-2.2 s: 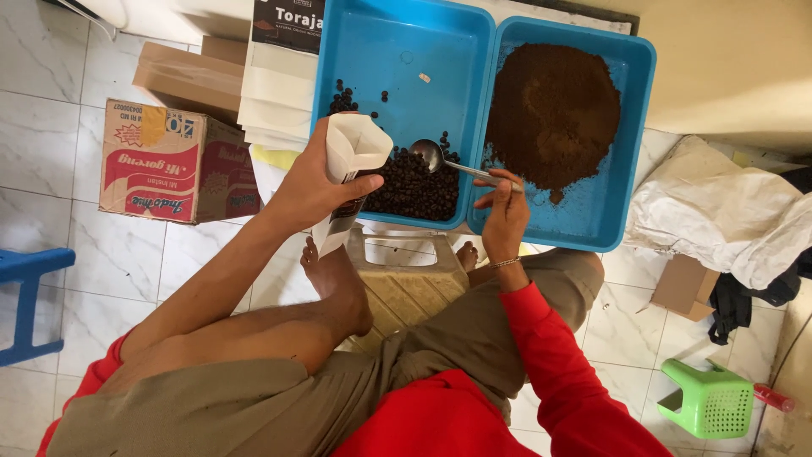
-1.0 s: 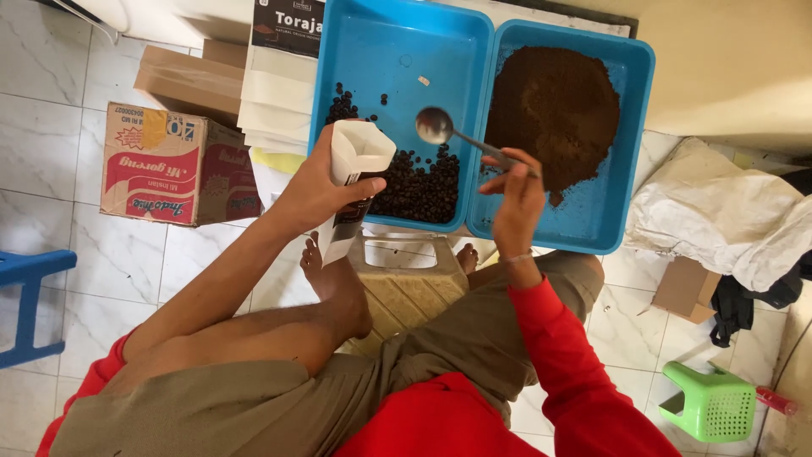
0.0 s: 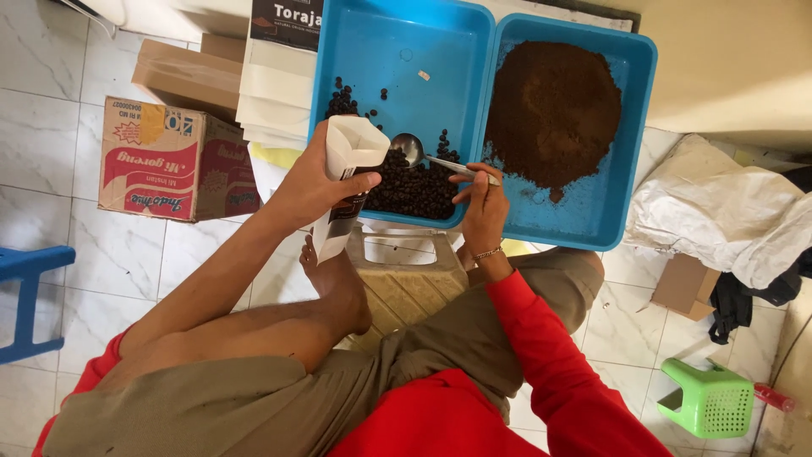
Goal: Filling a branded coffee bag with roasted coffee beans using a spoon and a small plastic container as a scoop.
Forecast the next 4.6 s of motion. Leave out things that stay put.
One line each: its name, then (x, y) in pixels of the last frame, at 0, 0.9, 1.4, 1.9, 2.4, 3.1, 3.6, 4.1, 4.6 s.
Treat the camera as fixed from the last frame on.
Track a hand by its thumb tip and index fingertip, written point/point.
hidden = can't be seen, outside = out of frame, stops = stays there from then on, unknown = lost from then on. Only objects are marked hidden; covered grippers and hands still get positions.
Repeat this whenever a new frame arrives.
white coffee bag with black label: (346, 184) (350, 190) (343, 185) (343, 181) (349, 188) (350, 222) (351, 195) (346, 188) (343, 217)
long metal spoon: (441, 163) (457, 143) (487, 126) (463, 169) (454, 172) (479, 154) (470, 151) (443, 172) (462, 157)
left hand: (386, 178)/(354, 121) (393, 188)/(370, 130) (383, 178)/(353, 120) (382, 174)/(351, 115) (387, 179)/(356, 127) (399, 215)/(375, 167) (392, 196)/(366, 131) (386, 184)/(354, 123) (393, 211)/(367, 165)
right hand: (487, 174)/(469, 167) (540, 179)/(509, 163) (526, 153)/(507, 143) (505, 192)/(489, 183) (493, 186)/(475, 182) (547, 175)/(520, 162) (536, 202)/(510, 176) (483, 186)/(466, 177) (517, 175)/(495, 164)

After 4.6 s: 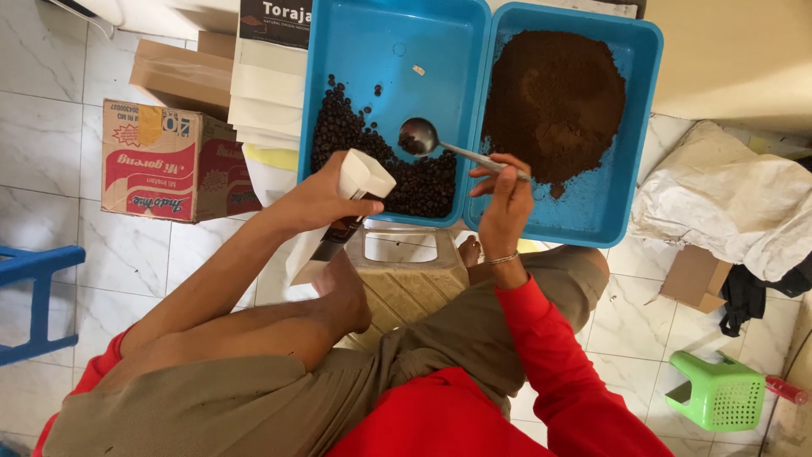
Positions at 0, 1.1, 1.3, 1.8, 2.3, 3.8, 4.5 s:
long metal spoon: (459, 151) (407, 99) (406, 126) (434, 128) (418, 169) (423, 170) (423, 160)
left hand: (390, 208)/(364, 161) (386, 230)/(371, 179) (384, 221)/(363, 176) (381, 212)/(351, 171) (388, 192)/(359, 138) (383, 197)/(357, 147) (382, 207)/(353, 163)
right hand: (514, 168)/(492, 158) (445, 99)/(427, 99) (451, 126)/(431, 125) (495, 136)/(469, 129) (480, 209)/(450, 192) (484, 216)/(454, 197) (466, 173)/(449, 165)

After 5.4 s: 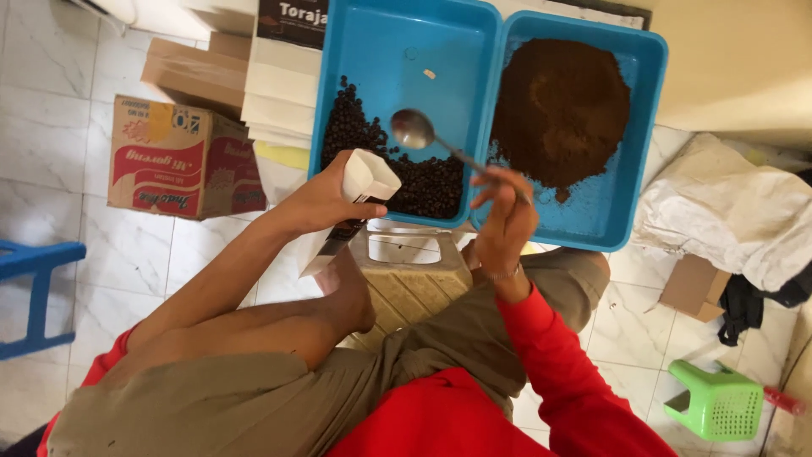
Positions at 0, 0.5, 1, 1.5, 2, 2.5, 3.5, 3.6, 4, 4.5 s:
long metal spoon: (454, 152) (434, 169) (463, 149) (464, 144) (436, 163) (456, 153) (451, 148) (460, 147) (419, 197) (434, 128)
right hand: (509, 187)/(485, 169) (473, 180)/(457, 174) (523, 177)/(495, 164) (503, 171)/(485, 156) (482, 172)/(464, 165) (523, 181)/(493, 168) (504, 162)/(485, 154) (514, 161)/(495, 152) (479, 225)/(457, 230) (467, 147)/(453, 136)

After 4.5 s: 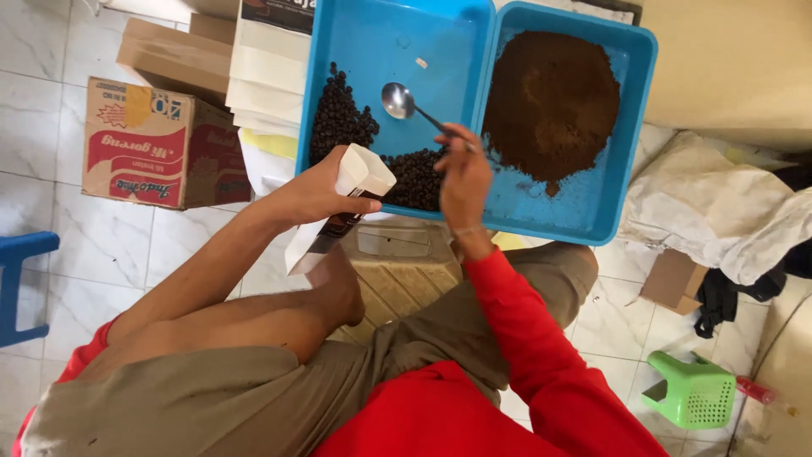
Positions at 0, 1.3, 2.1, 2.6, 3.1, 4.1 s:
long metal spoon: (428, 118) (439, 157) (455, 129) (408, 193) (423, 162) (426, 174)
right hand: (461, 137)/(446, 126) (499, 186)/(472, 170) (510, 143)/(488, 134) (449, 223)/(428, 216) (461, 174)/(446, 168) (481, 207)/(454, 192)

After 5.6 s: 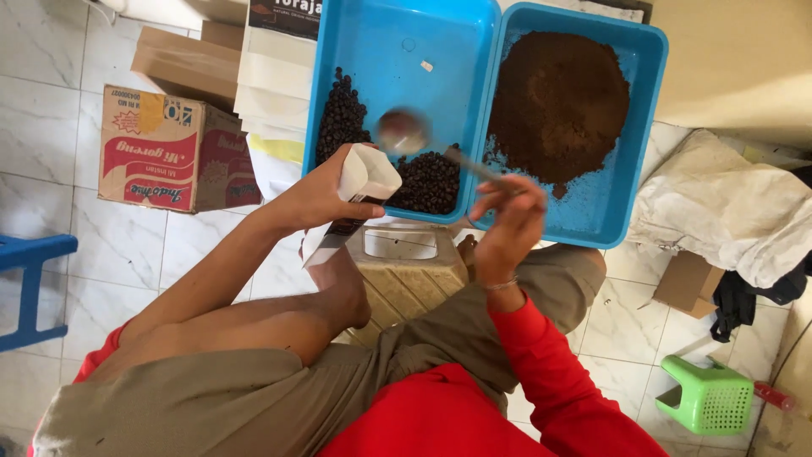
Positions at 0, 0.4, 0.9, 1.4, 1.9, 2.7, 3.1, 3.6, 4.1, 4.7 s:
white coffee bag with black label: (351, 203) (385, 178) (392, 204) (349, 212) (340, 214) (349, 203) (347, 203) (342, 207) (346, 208) (364, 209)
long metal spoon: (457, 159) (486, 153) (411, 224) (439, 158) (448, 153) (433, 169) (466, 140) (431, 167) (455, 149) (401, 206)
left hand: (387, 214)/(375, 150) (401, 226)/(410, 115) (400, 233)/(410, 161) (391, 205)/(366, 155) (383, 208)/(354, 163) (395, 199)/(368, 148) (389, 197)/(360, 148) (386, 200)/(355, 153) (389, 203)/(361, 153) (397, 232)/(396, 159)
right hand: (534, 200)/(504, 175) (551, 194)/(531, 174) (404, 230)/(393, 221) (505, 137)/(475, 142) (504, 153)/(481, 151) (496, 170)/(465, 164) (536, 149)/(510, 141) (478, 171)/(456, 166) (530, 176)/(501, 159) (414, 199)/(393, 201)

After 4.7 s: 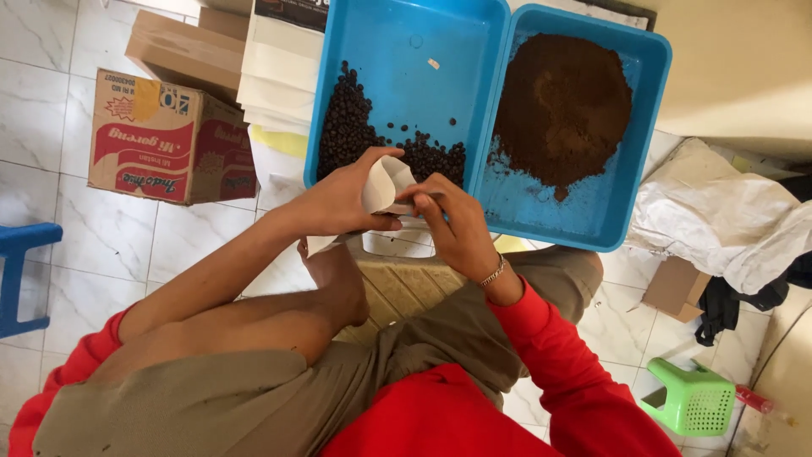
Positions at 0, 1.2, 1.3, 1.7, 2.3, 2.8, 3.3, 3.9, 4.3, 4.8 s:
white coffee bag with black label: (368, 203) (329, 202) (330, 202) (330, 205) (347, 200) (335, 194) (336, 205) (354, 197) (365, 197) (361, 200)
long metal spoon: (409, 202) (449, 155) (430, 170) (449, 153) (445, 153) (448, 155) (454, 152) (426, 185) (416, 191) (425, 179)
left hand: (402, 228)/(402, 154) (370, 199)/(347, 143) (372, 199)/(348, 142) (376, 201)/(351, 147) (391, 200)/(369, 139) (380, 190)/(348, 136) (385, 203)/(356, 150) (400, 199)/(378, 137) (404, 217)/(395, 139) (401, 216)/(389, 145)
right hand: (422, 195)/(400, 197) (505, 153)/(477, 152) (475, 170)/(456, 169) (496, 160)/(472, 154) (524, 162)/(491, 149) (494, 163)/(475, 159) (517, 155)/(490, 149) (470, 205)/(444, 190) (441, 190)/(417, 186) (477, 150)/(441, 161)

